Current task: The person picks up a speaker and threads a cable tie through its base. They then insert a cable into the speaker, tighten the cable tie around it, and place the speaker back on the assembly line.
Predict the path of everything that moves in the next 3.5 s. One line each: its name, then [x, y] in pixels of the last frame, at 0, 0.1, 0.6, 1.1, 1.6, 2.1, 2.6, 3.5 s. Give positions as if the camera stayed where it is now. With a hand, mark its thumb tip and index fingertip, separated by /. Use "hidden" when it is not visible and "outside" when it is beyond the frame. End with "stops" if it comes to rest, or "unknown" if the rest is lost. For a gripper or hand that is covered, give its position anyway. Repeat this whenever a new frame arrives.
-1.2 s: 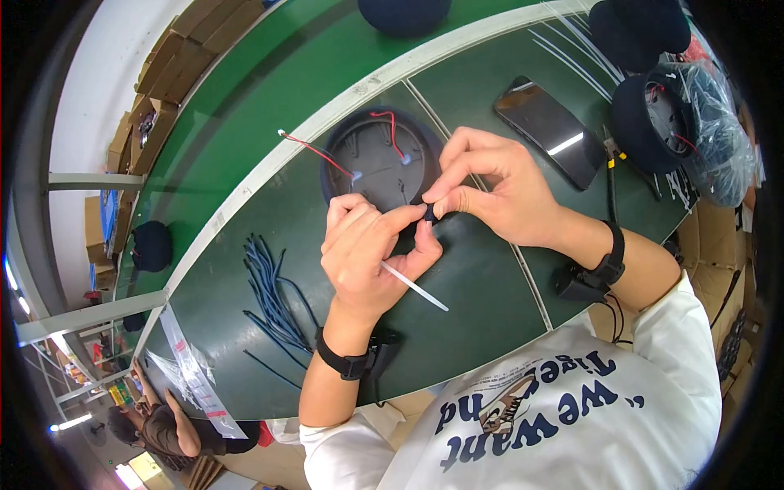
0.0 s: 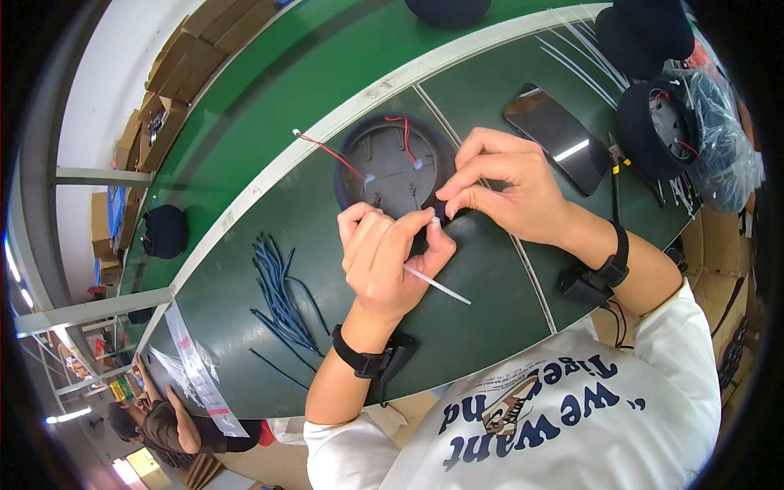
white cable tie: [431, 282] [428, 288] [413, 295] [362, 247] [442, 232] [443, 237] [445, 244] [451, 236]
left hand: [426, 218]/[427, 212] [425, 221]/[424, 218] [425, 229]/[426, 230] [394, 264]/[381, 229] [427, 241]/[428, 231] [414, 246]/[422, 241] [418, 253]/[422, 246] [442, 241]/[445, 230]
right hand: [450, 204]/[445, 194] [453, 201]/[448, 191] [453, 219]/[449, 216] [462, 200]/[463, 195] [462, 216]/[466, 211] [466, 229]/[469, 220] [466, 230]/[469, 221] [474, 238]/[482, 216]

